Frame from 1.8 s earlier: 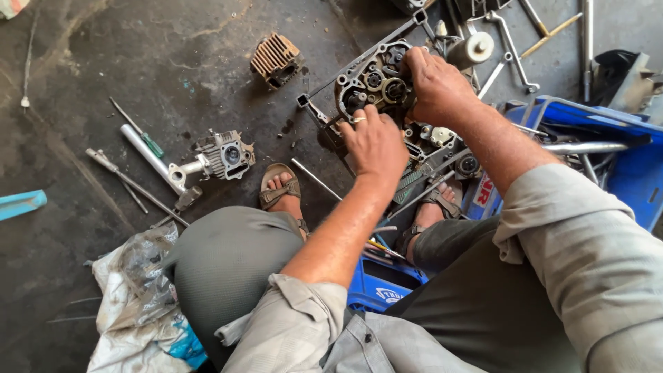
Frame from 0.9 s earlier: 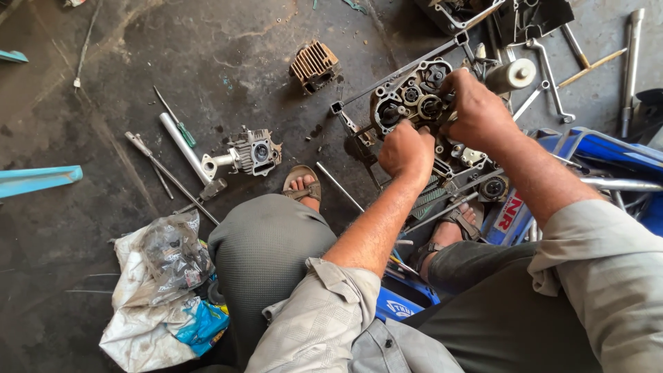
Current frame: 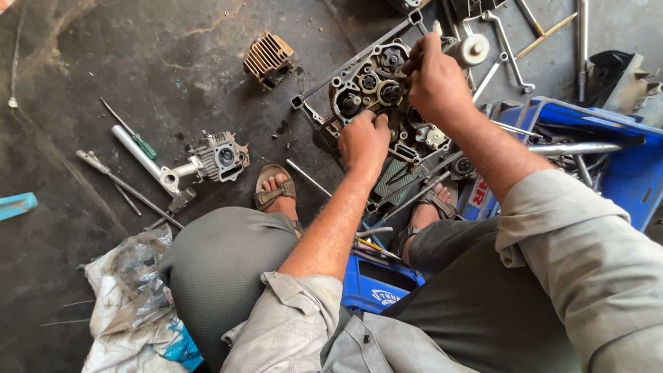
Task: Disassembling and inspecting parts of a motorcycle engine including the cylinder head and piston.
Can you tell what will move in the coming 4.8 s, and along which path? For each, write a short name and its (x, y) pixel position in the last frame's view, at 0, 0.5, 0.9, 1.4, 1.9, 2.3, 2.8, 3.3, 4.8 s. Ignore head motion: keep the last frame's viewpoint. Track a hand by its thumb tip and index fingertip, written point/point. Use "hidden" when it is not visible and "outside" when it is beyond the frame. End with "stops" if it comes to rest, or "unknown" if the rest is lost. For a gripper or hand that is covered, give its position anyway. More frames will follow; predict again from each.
left hand: (385, 114)/(377, 123) (385, 114)/(378, 124) (387, 115)/(379, 123) (388, 116)/(375, 121) (387, 119)/(382, 129) (388, 122)/(381, 129) (395, 120)/(373, 114) (325, 192)/(305, 168) (351, 168)/(329, 148)
right hand: (417, 74)/(416, 58) (408, 75)/(417, 59) (407, 78)/(412, 58) (414, 78)/(408, 60) (415, 75)/(414, 55) (417, 79)/(412, 62) (408, 84)/(410, 49) (371, 191)/(366, 158) (369, 134)/(372, 112)

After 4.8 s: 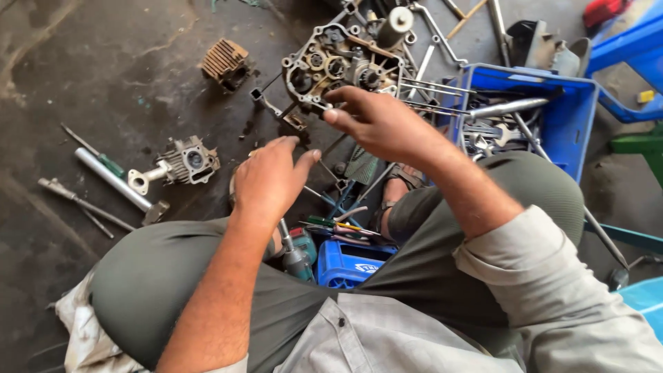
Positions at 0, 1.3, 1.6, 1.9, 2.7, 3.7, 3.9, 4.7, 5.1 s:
dirty grey-brown cloth rag: hidden hidden hidden (504, 132) (372, 171) (338, 179) (331, 192) (378, 191) (351, 171)
left hand: (315, 153)/(293, 140) (304, 182)/(287, 170) (314, 185)/(299, 157) (351, 249)/(334, 188) (401, 253)/(404, 218) (334, 202)/(257, 149) (284, 170)/(267, 142) (332, 210)/(296, 162) (340, 209)/(298, 159)
right hand: (324, 114)/(325, 97) (459, 266)/(463, 257) unknown

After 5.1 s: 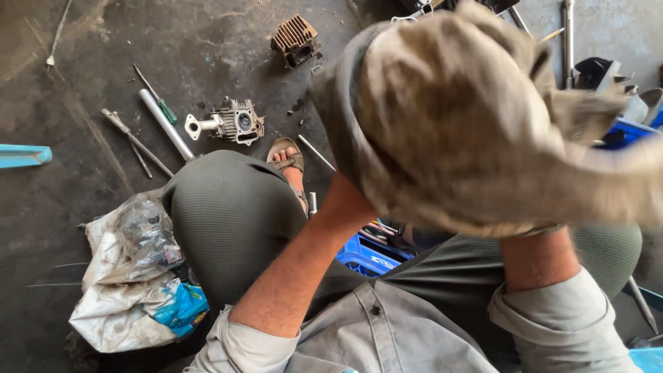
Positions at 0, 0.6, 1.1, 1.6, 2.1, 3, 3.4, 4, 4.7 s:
dirty grey-brown cloth rag: (456, 130) (415, 134) (435, 147) (426, 109) (152, 143) hidden hidden hidden hidden
left hand: (418, 174)/(393, 116) (439, 194)/(436, 157) (467, 206)/(466, 180) (431, 131)/(358, 75) (167, 146)/(144, 129) (163, 239)/(164, 240) (132, 181)/(113, 167) (290, 129)/(287, 116) (308, 139)/(304, 131)
right hand: (403, 148)/(425, 76) (412, 171)/(433, 92) (458, 132)/(458, 140) (409, 117)/(426, 80) (407, 152)/(410, 107) (384, 217)/(384, 212) (381, 212)/(380, 202) (388, 203)/(391, 192) (377, 214)/(380, 213)

